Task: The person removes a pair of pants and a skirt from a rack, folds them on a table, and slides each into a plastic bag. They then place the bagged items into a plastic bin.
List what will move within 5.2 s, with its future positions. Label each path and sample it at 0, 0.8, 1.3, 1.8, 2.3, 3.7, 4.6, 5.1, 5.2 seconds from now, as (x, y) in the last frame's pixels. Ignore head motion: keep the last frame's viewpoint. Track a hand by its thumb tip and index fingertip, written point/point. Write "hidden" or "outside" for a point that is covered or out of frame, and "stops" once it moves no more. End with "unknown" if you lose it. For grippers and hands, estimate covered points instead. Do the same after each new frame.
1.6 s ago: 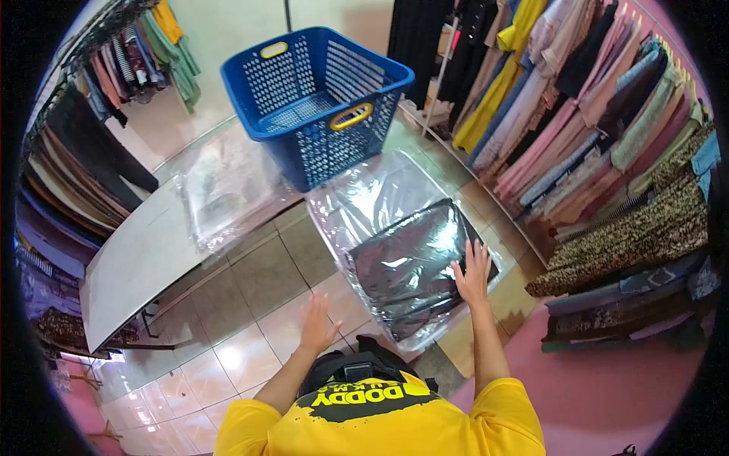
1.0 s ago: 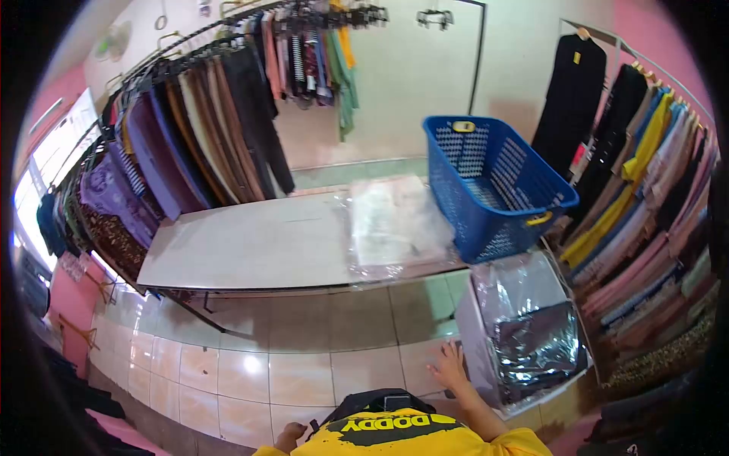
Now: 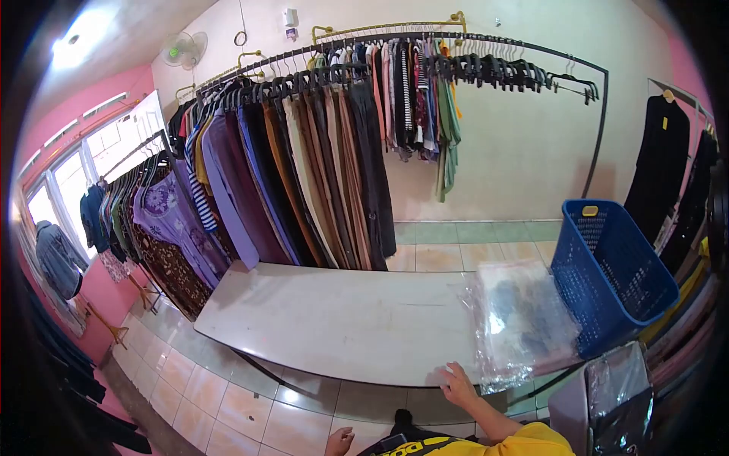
dark gray cargo pants: (374, 171) (374, 171) (374, 171) hidden hidden (430, 328) (314, 431) (307, 382) (300, 369)
black clip hanger: hidden (346, 72) (346, 72) hidden hidden (512, 318) (329, 413) (325, 345) (321, 333)
left hand: (352, 433)/(350, 429) (306, 338)/(306, 332) (302, 318)/(299, 303) unknown
right hand: (442, 385)/(441, 370) (404, 323)/(405, 312) (365, 112)/(366, 106) unknown

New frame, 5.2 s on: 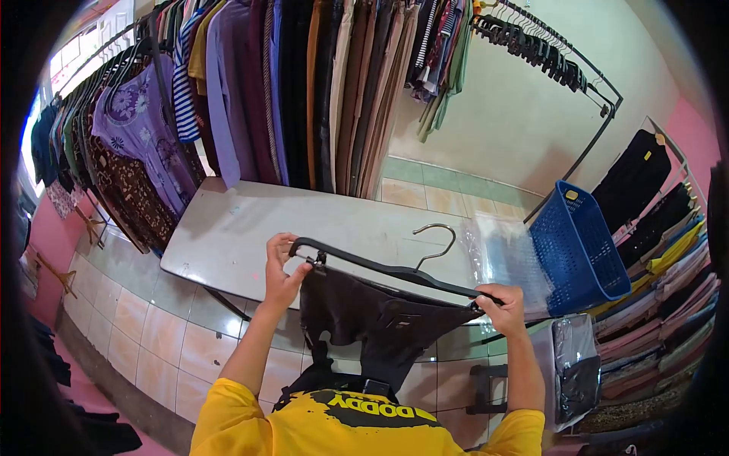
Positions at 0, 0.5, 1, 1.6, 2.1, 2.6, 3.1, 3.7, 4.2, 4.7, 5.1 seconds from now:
dark gray cargo pants: (370, 319) (346, 246) (356, 254) (362, 249) (364, 243) (379, 215) (379, 215) (379, 215) (379, 215) (356, 277) (353, 291)
black clip hanger: (401, 274) (370, 202) (370, 216) (366, 225) (369, 217) (385, 209) (472, 61) (484, 20) hidden hidden hidden
left hand: (311, 263)/(290, 242) (307, 211)/(302, 209) (326, 222)/(320, 213) (327, 226)/(324, 225) (329, 215)/(326, 214) (332, 222)/(329, 218) (331, 254)/(327, 234) (331, 252)/(327, 234) (330, 250)/(327, 233) (327, 251)/(317, 232) (315, 259)/(307, 259)
right hand: (476, 296)/(475, 294) (425, 212)/(428, 211) (408, 229)/(409, 224) (405, 243)/(405, 240) (405, 233)/(407, 231) (432, 206)/(427, 209) (487, 77)/(487, 85) (486, 13)/(491, 22) (480, 49)/(489, 44) (401, 295)/(421, 284) (402, 304)/(413, 297)

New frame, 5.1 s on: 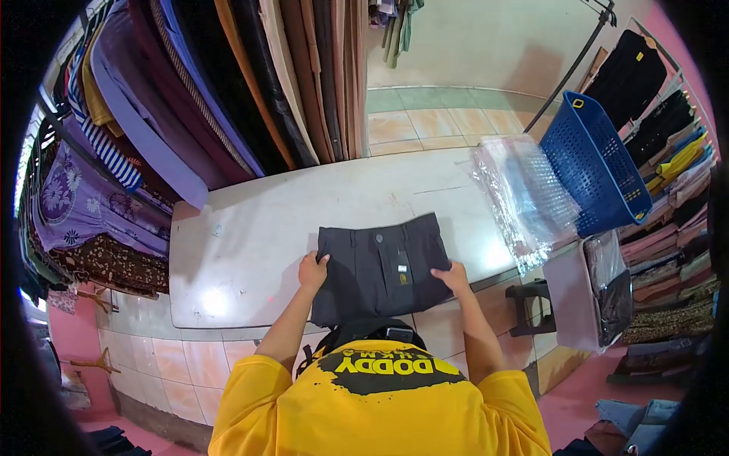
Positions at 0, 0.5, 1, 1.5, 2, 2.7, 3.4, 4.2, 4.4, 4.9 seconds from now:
dark gray cargo pants: (379, 276) (465, 303) (643, 309) (287, 245) (298, 243) (315, 241) (324, 240) (317, 226) (323, 241) (323, 241)
left hand: (326, 255)/(316, 256) (412, 239)/(401, 233) outside (181, 236)/(171, 224) (235, 274)/(220, 252) unknown
right hand: (435, 272)/(444, 259) (527, 340)/(530, 329) unknown

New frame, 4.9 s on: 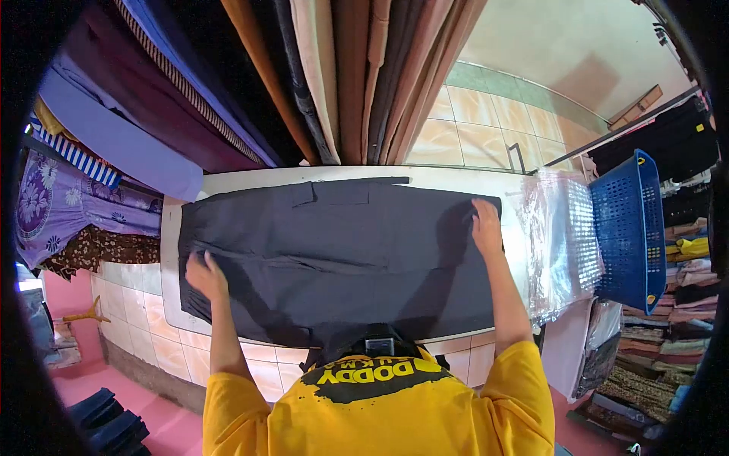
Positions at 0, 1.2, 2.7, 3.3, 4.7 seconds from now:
left hand: (208, 255)/(193, 252) (184, 231)/(188, 217) (203, 294)/(205, 267) (200, 292)/(206, 272) (243, 318)/(251, 290)
right hand: (474, 217)/(476, 203) (515, 209)/(518, 208) (474, 313)/(468, 294) (494, 303)/(493, 289) (431, 321)/(430, 300)

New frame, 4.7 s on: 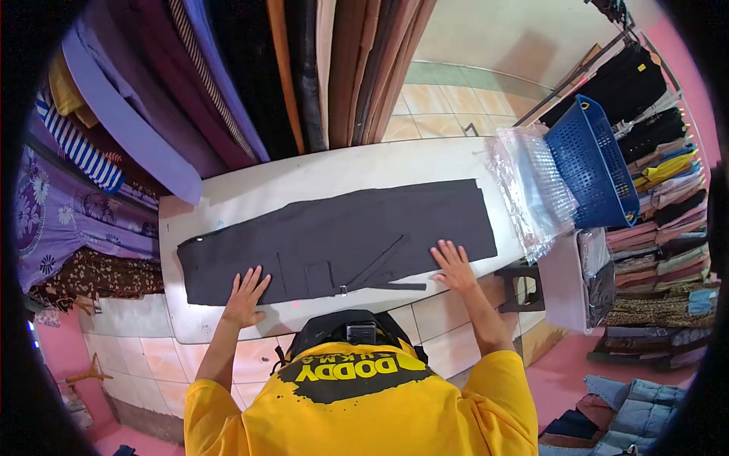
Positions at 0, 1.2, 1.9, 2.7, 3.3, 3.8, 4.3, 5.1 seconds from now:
dark gray cargo pants: (339, 242) (355, 233) (349, 239) (351, 233) (352, 237) (355, 235) (357, 236) (341, 235)
left hand: (262, 307)/(267, 275) (302, 202)/(294, 201) (292, 268)/(278, 248) (310, 283)/(314, 265) (326, 293)/(325, 273) (333, 284)/(331, 267) (348, 268)/(339, 240) (292, 229)/(315, 231)
right hand: (439, 271)/(434, 249) (470, 182)/(475, 183) (487, 225)/(494, 221) (418, 286)/(409, 274) (441, 260)/(442, 248) (407, 255)/(414, 254) (466, 246)/(478, 251) (371, 275)/(364, 245)

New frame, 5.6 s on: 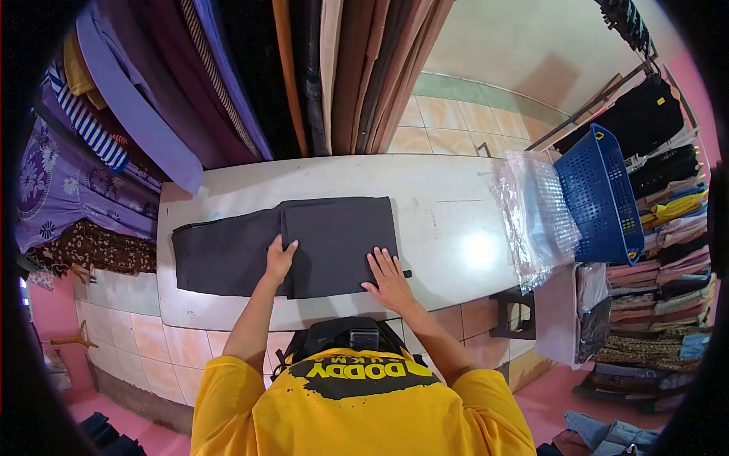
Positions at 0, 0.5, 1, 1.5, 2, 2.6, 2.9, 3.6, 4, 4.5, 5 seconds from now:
dark gray cargo pants: (298, 247) (292, 249) (290, 250) (295, 243) (337, 246) (350, 245) (402, 237) (413, 225) stops
left hand: (297, 241)/(294, 232) (281, 242)/(269, 233) (201, 269)/(199, 271) (264, 256)/(252, 249) (326, 256)/(323, 232) (304, 220)/(299, 203) (363, 249)/(347, 237) (406, 256)/(412, 231) (393, 252)/(398, 231) (419, 264)/(417, 238) (421, 262)/(421, 238)
right hand: (364, 285)/(371, 255) (368, 269)/(379, 243) (293, 254)/(298, 222) (329, 225)/(327, 211) (379, 246)/(391, 232) (401, 281)/(391, 269) (457, 243)/(454, 227) (421, 257)/(436, 235) (441, 260)/(458, 243) (488, 247)/(500, 232) (515, 240)/(520, 239)

